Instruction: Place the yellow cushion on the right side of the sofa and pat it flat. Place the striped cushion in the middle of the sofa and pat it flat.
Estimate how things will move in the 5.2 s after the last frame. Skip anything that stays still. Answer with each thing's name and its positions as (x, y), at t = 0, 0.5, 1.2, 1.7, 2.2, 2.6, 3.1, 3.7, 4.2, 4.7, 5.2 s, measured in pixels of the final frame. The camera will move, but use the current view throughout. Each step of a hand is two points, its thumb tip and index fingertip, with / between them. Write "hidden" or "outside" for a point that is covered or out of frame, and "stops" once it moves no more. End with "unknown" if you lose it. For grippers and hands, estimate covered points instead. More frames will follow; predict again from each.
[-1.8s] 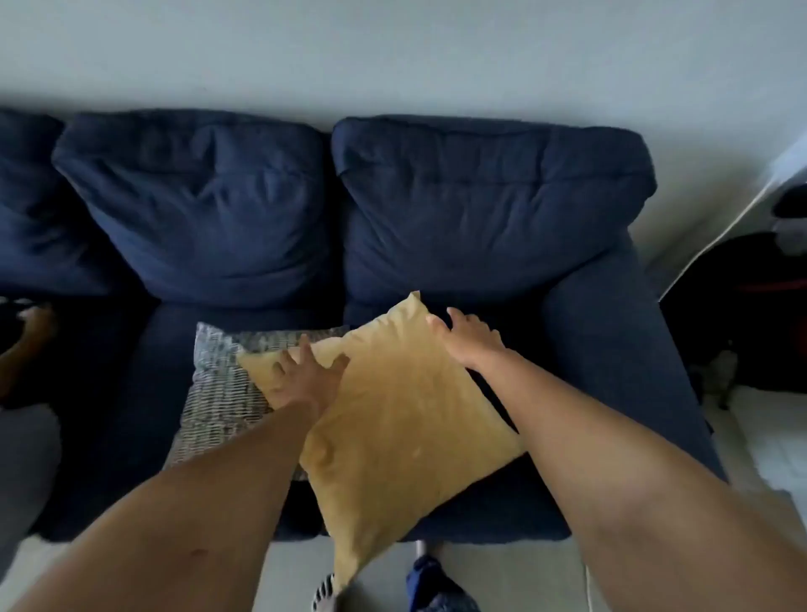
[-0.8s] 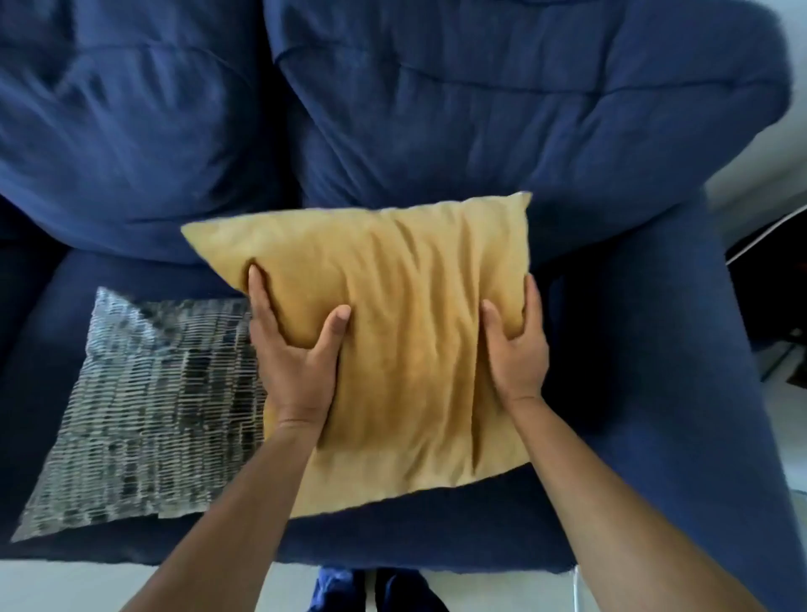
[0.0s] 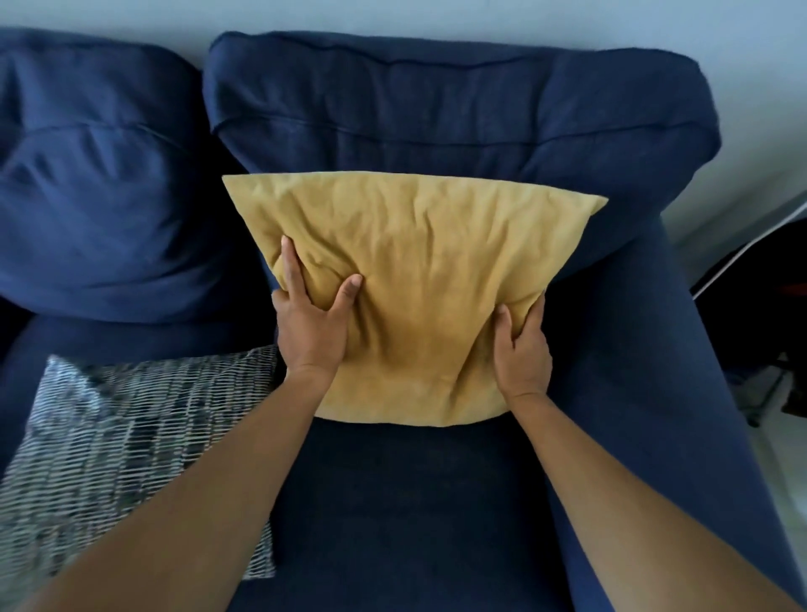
yellow cushion: (416, 297) (404, 298) (383, 308) stops
black and white striped cushion: (139, 454) (139, 454) (189, 475) (134, 400) (107, 287) (96, 274) (77, 275) (114, 276) (103, 276) (122, 276) (74, 272)
left hand: (359, 270)/(278, 233) (305, 286)/(242, 248) (59, 416)/(13, 406) outside outside outside outside outside (88, 288)/(63, 248) (72, 286)/(40, 247) (35, 270)/outside
right hand: (503, 305)/(544, 286) (486, 328)/(535, 298) (229, 406)/(284, 404) (128, 352)/(185, 339) (120, 278)/(181, 261) (142, 225)/(170, 218) (9, 239)/outside (68, 260)/(53, 215) (121, 249)/(131, 209) (113, 294)/(67, 256) (41, 271)/(24, 228)

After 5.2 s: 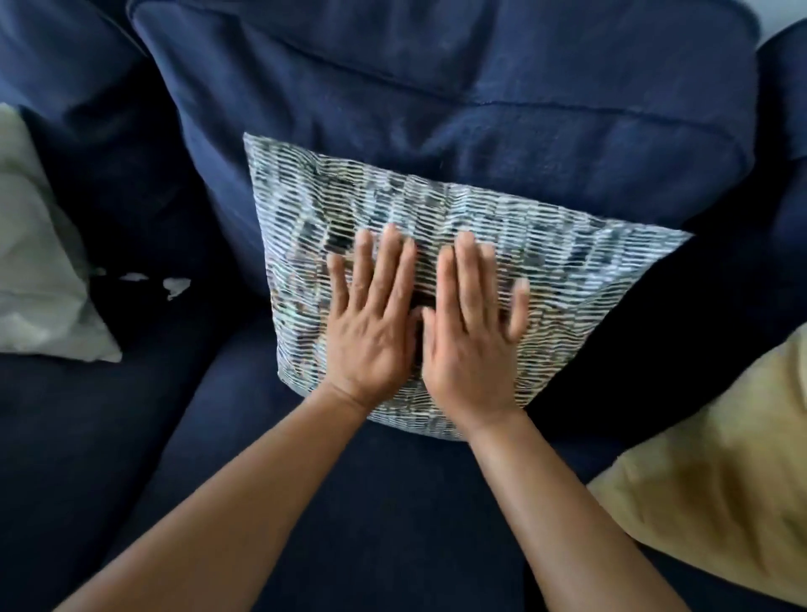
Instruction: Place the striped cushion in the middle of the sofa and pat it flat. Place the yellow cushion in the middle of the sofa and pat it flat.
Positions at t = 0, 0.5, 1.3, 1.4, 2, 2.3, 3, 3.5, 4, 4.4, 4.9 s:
yellow cushion: (731, 486) (731, 486) (731, 486) (731, 486) (731, 486) (731, 486) (731, 486) (731, 486) (731, 486) (731, 486) outside
black and white striped cushion: (426, 297) (433, 297) (433, 300) (429, 299) (429, 304) (425, 304) (426, 303) (407, 304) stops
left hand: (419, 296)/(403, 235) (420, 232)/(411, 171) (351, 217)/(323, 161) (335, 199)/(296, 141) (355, 237)/(316, 180) (419, 318)/(407, 254) (373, 236)/(354, 176) (418, 259)/(388, 193) outside outside outside
right hand: (433, 301)/(461, 245) (441, 237)/(472, 175) (557, 275)/(604, 223) (603, 267)/(667, 222) (583, 283)/(648, 230) (455, 335)/(490, 264) (502, 275)/(526, 213) (643, 311)/(679, 265) outside outside outside

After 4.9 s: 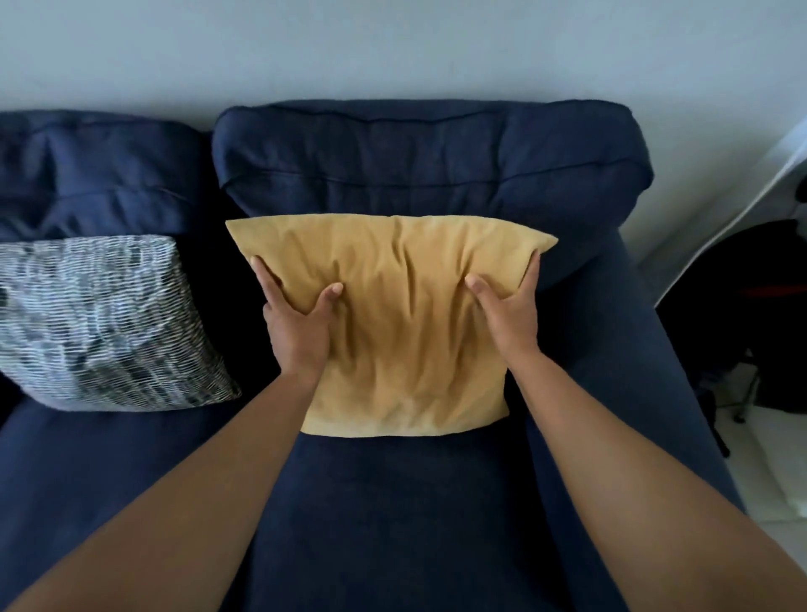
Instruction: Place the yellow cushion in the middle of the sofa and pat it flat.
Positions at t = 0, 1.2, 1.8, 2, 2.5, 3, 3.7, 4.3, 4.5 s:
yellow cushion: (403, 322) (401, 313) (401, 311) (402, 312) (393, 314) (396, 311) (402, 308) stops
left hand: (338, 279)/(251, 257) (294, 267)/(222, 255) (326, 250)/(306, 221) (325, 250)/(304, 221) (409, 330)/(395, 288) (362, 315)/(348, 278) (348, 313)/(328, 278) (355, 367)/(339, 333) (356, 361)/(334, 327)
right hand: (470, 272)/(537, 249) (503, 258)/(543, 234) (476, 224)/(504, 193) (360, 281)/(364, 239) (462, 248)/(486, 219) (403, 311)/(426, 270) (441, 348)/(469, 314) (422, 344)/(454, 310) (375, 326)/(379, 285)

